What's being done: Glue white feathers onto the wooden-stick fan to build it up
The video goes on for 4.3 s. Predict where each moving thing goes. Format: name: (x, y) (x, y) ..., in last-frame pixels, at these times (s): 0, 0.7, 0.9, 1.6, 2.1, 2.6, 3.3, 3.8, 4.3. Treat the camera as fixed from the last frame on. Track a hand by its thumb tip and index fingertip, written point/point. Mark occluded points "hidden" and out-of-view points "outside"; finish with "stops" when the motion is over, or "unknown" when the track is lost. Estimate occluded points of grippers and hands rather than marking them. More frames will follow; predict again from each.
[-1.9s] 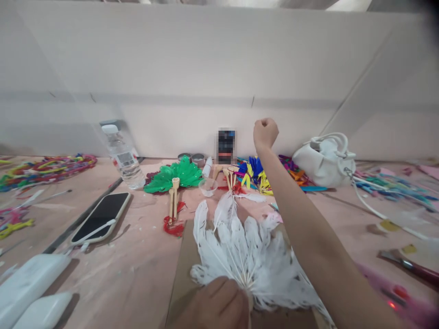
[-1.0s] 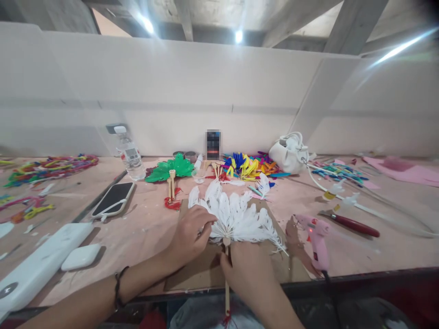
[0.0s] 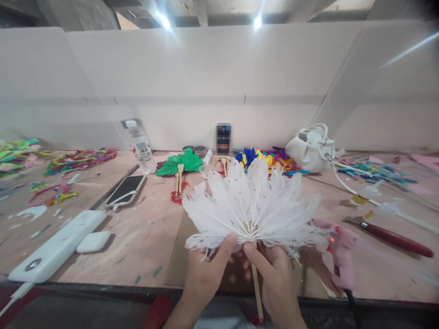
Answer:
white feather fan with wooden handle: (248, 218) (252, 221) (251, 222) (252, 223) (253, 225) (255, 224) (259, 224) stops
left hand: (232, 235)/(235, 249) (235, 241)/(239, 264) (236, 242)/(239, 265) (232, 239)/(238, 261) (233, 239)/(235, 258) (208, 229)/(211, 250) (217, 239)/(225, 246) (237, 241)/(239, 245) (227, 239)/(231, 249)
right hand: (244, 243)/(241, 250) (244, 243)/(247, 258) (245, 244)/(254, 271) (243, 248)/(258, 274) (242, 247)/(237, 271) (242, 248)/(252, 284) (248, 245)/(249, 264) (245, 247)/(246, 274) (248, 244)/(250, 274)

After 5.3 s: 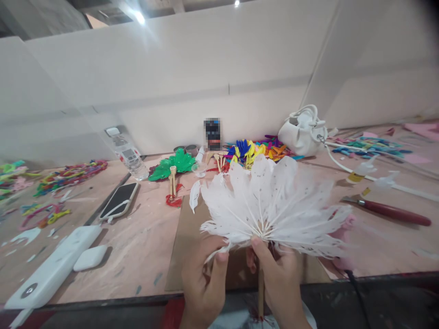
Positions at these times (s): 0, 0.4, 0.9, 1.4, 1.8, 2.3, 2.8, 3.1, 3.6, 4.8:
white feather fan with wooden handle: (263, 212) (262, 213) (261, 215) (254, 219) (253, 219) (254, 222) (256, 222) (255, 222) (253, 220) (262, 227)
left hand: (221, 248)/(228, 245) (222, 256)/(228, 256) (199, 234)/(186, 226) (225, 238)/(227, 246) (220, 240)/(217, 240) (222, 239)/(224, 240) (200, 228)/(202, 231) (171, 239)/(198, 231) (215, 232)/(218, 253) (237, 271)/(244, 285)
right hand: (247, 237)/(253, 258) (244, 237)/(251, 263) (246, 239)/(255, 270) (243, 242)/(247, 262) (243, 244)/(251, 273) (244, 247)/(253, 276) (247, 248)/(255, 277) (246, 245)/(251, 262) (244, 243)/(250, 266) (259, 231)/(249, 250)

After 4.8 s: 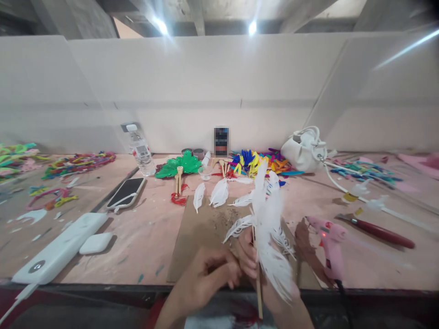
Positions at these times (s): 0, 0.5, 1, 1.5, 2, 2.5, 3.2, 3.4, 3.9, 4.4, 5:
white feather fan with wooden handle: (264, 228) (258, 197) (257, 194) (242, 193) (241, 192) (233, 195) (172, 200) (175, 203) (166, 208) (152, 216) (155, 215)
single white feather: hidden hidden hidden hidden hidden (283, 240) (283, 240) (272, 230) (267, 225) (266, 224) (263, 220)
left hand: (238, 266)/(244, 280) (255, 272)/(253, 278) (239, 261)/(243, 268) (238, 259)/(241, 266) (240, 263)/(240, 268) (242, 258)/(241, 257) (198, 235)/(192, 231) (190, 228)/(191, 249) (178, 225)/(179, 249) (167, 231)/(165, 243) (166, 231)/(164, 245)
right hand: (262, 230)/(250, 249) (252, 214)/(231, 226) unknown

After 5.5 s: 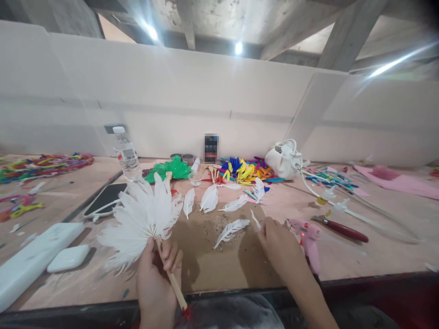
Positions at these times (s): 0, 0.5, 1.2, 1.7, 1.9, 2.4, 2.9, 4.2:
white feather fan with wooden handle: (147, 221) (150, 218) (190, 216) (217, 237) (219, 237) (219, 241) (224, 242) (215, 235)
single white feather: (256, 220) (233, 222) (253, 227) (234, 208) (228, 212) (221, 217) (220, 214) (206, 218)
left hand: (160, 237)/(160, 251) (161, 234)/(169, 248) (195, 234)/(194, 258) (222, 250)/(219, 270) (223, 252)/(220, 273) (223, 249)/(220, 282) (223, 252)/(218, 282) (217, 243)/(213, 276)
right hand: (270, 235)/(261, 236) (243, 228)/(240, 234) (246, 231)/(248, 228) (225, 217)/(226, 220) (220, 220)/(220, 224) (216, 223)/(214, 230) (221, 197)/(219, 189) (224, 205)/(217, 189)

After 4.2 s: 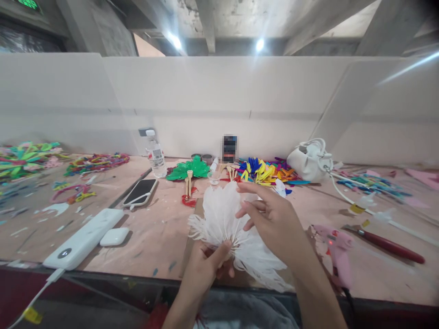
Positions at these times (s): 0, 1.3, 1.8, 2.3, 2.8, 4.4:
white feather fan with wooden handle: (233, 230) (236, 234) (239, 240) (226, 224) (234, 231) (236, 219)
single white feather: (230, 207) (222, 210) (216, 219) (223, 204) (220, 207) (258, 246)
left hand: (235, 238)/(231, 268) (245, 247)/(241, 269) (238, 241)/(238, 270) (227, 232)/(229, 260) (237, 240)/(237, 268) (256, 247)/(261, 254)
right hand: (243, 202)/(236, 186) (231, 212)/(231, 217) (223, 216)/(220, 222) (238, 205)/(229, 187) (226, 212)/(226, 209) (261, 239)/(263, 252)

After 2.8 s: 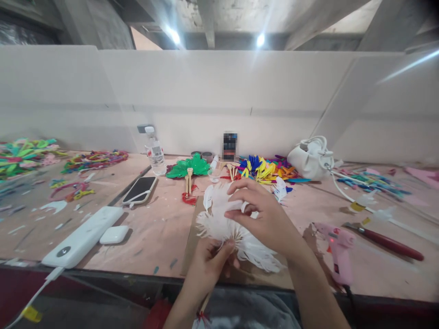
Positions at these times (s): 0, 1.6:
white feather fan with wooden handle: (235, 228) (237, 217)
single white feather: (221, 205) (260, 244)
left hand: (239, 238)/(238, 266) (257, 245)/(263, 252)
right hand: (228, 210)/(228, 207) (262, 237)/(264, 250)

